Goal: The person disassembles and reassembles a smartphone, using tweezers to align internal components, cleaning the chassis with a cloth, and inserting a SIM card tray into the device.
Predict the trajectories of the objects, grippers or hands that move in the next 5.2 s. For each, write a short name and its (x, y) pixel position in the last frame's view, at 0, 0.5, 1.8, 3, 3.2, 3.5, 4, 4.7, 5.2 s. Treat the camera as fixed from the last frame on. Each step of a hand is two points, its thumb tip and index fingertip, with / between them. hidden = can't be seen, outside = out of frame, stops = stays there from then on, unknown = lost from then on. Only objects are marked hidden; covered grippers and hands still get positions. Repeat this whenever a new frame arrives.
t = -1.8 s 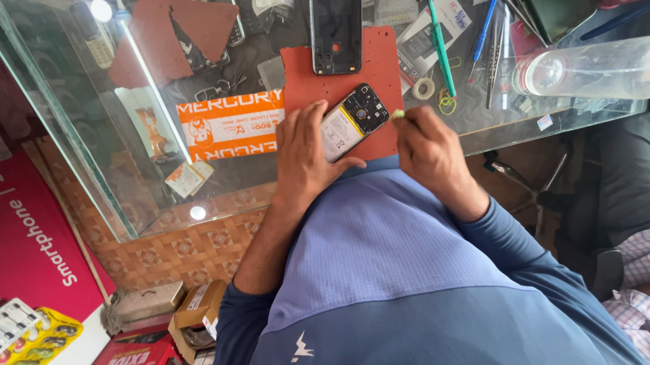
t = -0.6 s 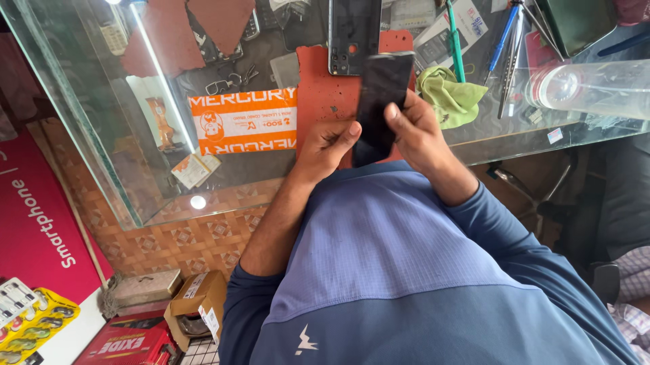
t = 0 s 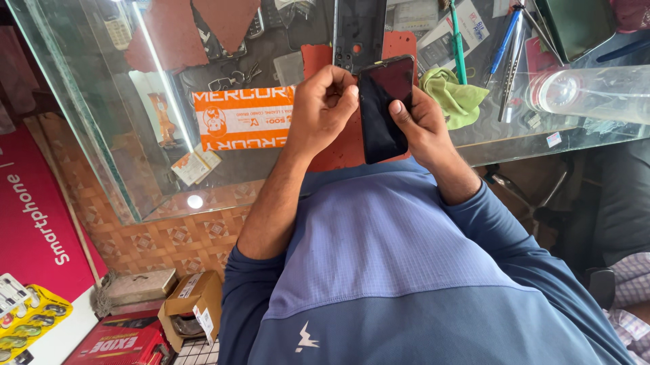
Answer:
smartphone body with exposed battery: (387, 109) (384, 108) (396, 100) (348, 103) (352, 115) (355, 121) (355, 124) (356, 130) (358, 123)
green cleaning cloth: (452, 98) (452, 98) (452, 98) (436, 96) (431, 93) (369, 89) (364, 87) (416, 97) (382, 89)
left hand: (356, 88)/(351, 91) (353, 86)/(347, 77) (348, 53)/(351, 55) (363, 106)/(364, 76) (352, 110)/(366, 93) (362, 109)/(364, 81) (365, 108)/(364, 87) stops
right hand: (393, 102)/(380, 94) (387, 103)/(392, 104) (402, 85)/(393, 80) (427, 84)/(430, 65) (437, 78)/(441, 68) (377, 93)/(369, 77) (373, 110)/(364, 87) (374, 121)/(372, 105) (387, 109)/(383, 82)

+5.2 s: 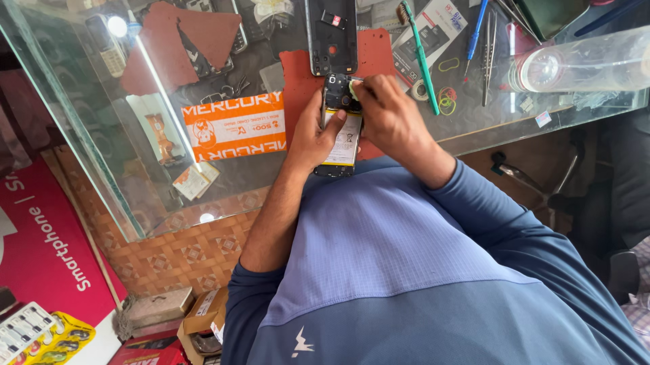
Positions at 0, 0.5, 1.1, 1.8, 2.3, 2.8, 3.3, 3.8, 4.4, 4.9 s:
smartphone body with exposed battery: (340, 126) (338, 126) (310, 134) (324, 135) (318, 132) (312, 129) (299, 107) (285, 109) (293, 99) (297, 91)
blue phone back cover: (332, 30) (332, 30) (332, 30) (332, 30) (332, 30) (338, 31) (344, 31) (328, 81) (339, 75) (314, 92)
green cleaning cloth: (356, 89) (500, 42) (506, 45) stops
small SIM card tray: (332, 18) (332, 18) (339, 19) (386, 66) (380, 66) stops
left hand: (343, 114)/(342, 95) (331, 100)/(342, 87) (300, 117)/(306, 101) (330, 120)/(325, 92) (320, 114)/(317, 102) (311, 109)/(308, 97) (279, 106)/(269, 61) (258, 112)/(277, 76) (242, 104)/(279, 63) (264, 107)/(288, 61)
right hand: (363, 109)/(355, 83) (480, 64)/(487, 52) (338, 22)/(335, 7) (387, 67)/(389, 49) (367, 33)/(382, 3) unknown

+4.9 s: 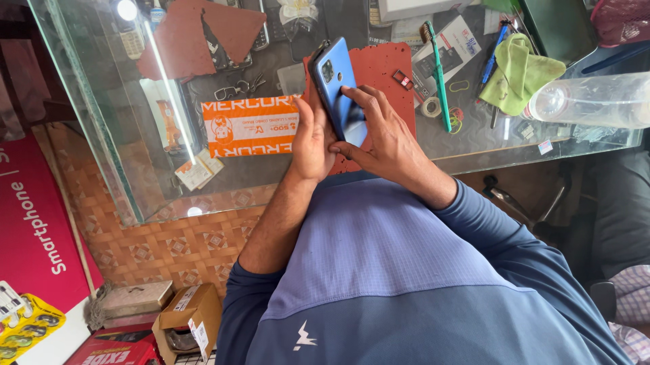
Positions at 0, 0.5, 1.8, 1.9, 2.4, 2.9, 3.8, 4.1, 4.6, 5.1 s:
smartphone body with exposed battery: (322, 91) (341, 96) (381, 146) (370, 146) (349, 115) (353, 114) (347, 116) (351, 117) (360, 123) (372, 121)
blue phone back cover: (340, 93) (351, 96) (382, 144) (371, 146) (350, 112) (353, 111) (347, 113) (351, 115) (360, 121) (373, 119)
left hand: (291, 101)/(316, 62) (350, 113)/(338, 71) (376, 159)/(383, 133) (368, 136)/(375, 120) (341, 133)/(345, 104) (345, 119)/(344, 106) (334, 119)/(334, 107) (342, 123)/(342, 107) (352, 133)/(350, 111) (368, 138)/(363, 101)
right hand: (333, 152)/(348, 87) (348, 149)/(357, 97) (402, 161)/(410, 132) (397, 164)/(397, 132) (372, 118)/(376, 102) (373, 112)/(379, 102) (368, 114)/(373, 104) (369, 122)/(368, 106) (369, 130)/(378, 107) (392, 122)/(402, 110)

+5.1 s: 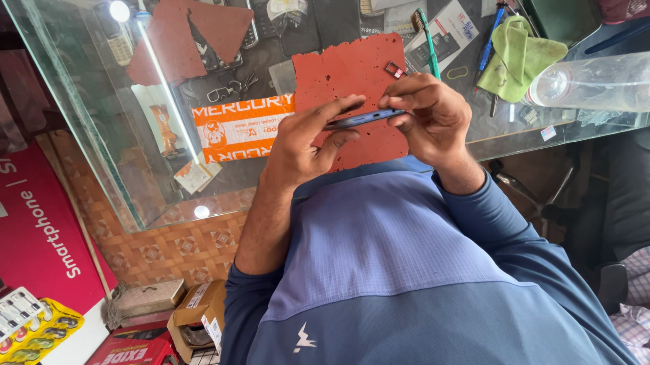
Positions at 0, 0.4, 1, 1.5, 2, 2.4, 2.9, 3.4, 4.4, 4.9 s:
smartphone body with exposed battery: (364, 120) (366, 123) (361, 111) (367, 106) (362, 103) (341, 105) (337, 121) (361, 142) stops
blue phone back cover: (364, 118) (366, 120) (361, 107) (367, 104) (364, 96) (343, 94) (337, 119) (361, 141) stops
green cleaning cloth: (519, 58) (519, 58) (519, 58) (516, 42) (545, 33) (517, 46) stops
metal tweezers: (494, 103) (494, 103) (494, 103) (494, 103) (494, 103) (514, 41) (512, 31) (489, 74) (455, 114) (455, 116)
left hand: (360, 138)/(352, 99) (337, 133)/(354, 108) (325, 128)/(331, 108) (353, 124)/(350, 105) (362, 113)/(351, 100) (344, 122)/(349, 80) (359, 127)/(354, 94) (385, 153)/(375, 125) (386, 143)/(379, 117) (391, 147)/(379, 121)
right hand: (384, 120)/(394, 106) (379, 128)/(389, 110) (391, 107)/(394, 96) (500, 56)/(507, 42) (513, 67)/(518, 53) (504, 71)/(514, 55) (505, 64)/(516, 29) (489, 89)/(474, 78) (410, 128)/(430, 114) (409, 129)/(430, 117)

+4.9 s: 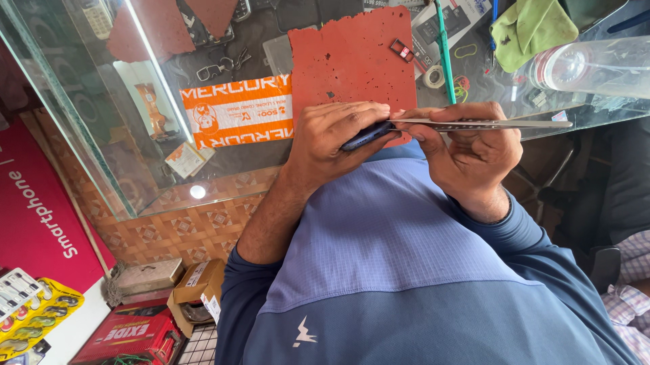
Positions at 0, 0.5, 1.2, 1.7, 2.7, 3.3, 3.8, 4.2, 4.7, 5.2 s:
metal tweezers: (477, 124) (444, 173) (474, 137) (475, 150) (532, 128) (461, 152) (457, 141) (464, 138) (454, 157) (450, 131)
right hand: (418, 123)/(442, 111) (401, 144)/(428, 139) (420, 133)/(446, 121) (410, 140)/(434, 125) (461, 126)/(477, 110) (399, 154)/(421, 137) (398, 145)/(425, 131) (405, 139)/(427, 127) (390, 149)/(416, 134) (408, 137)/(424, 124)

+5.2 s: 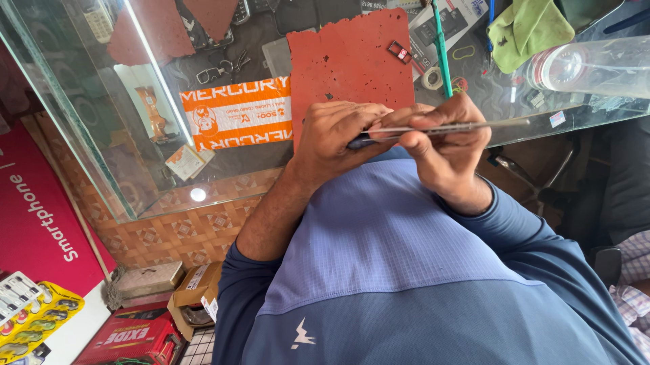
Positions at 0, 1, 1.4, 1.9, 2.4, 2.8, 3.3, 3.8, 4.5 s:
smartphone body with exposed battery: (362, 140) (361, 141) (356, 138) (370, 135) (338, 111) stops
blue phone back cover: (361, 139) (360, 140) (355, 137) (369, 133) (338, 110) stops
metal tweezers: (447, 128) (446, 129) (431, 127) (456, 147) (447, 141) (446, 135) (445, 129) stops
left hand: (398, 141)/(381, 118) (398, 144)/(380, 119) (396, 140)/(380, 112) (396, 145)/(383, 115) (374, 105)/(366, 93) (376, 107)/(366, 91) (372, 102)/(364, 91) stops
right hand: (407, 136)/(422, 123) (401, 134)/(420, 124) (402, 133)/(414, 120) (406, 156)/(426, 132) (397, 142)/(419, 126) (399, 138)/(417, 122) (399, 130)/(416, 119) stops

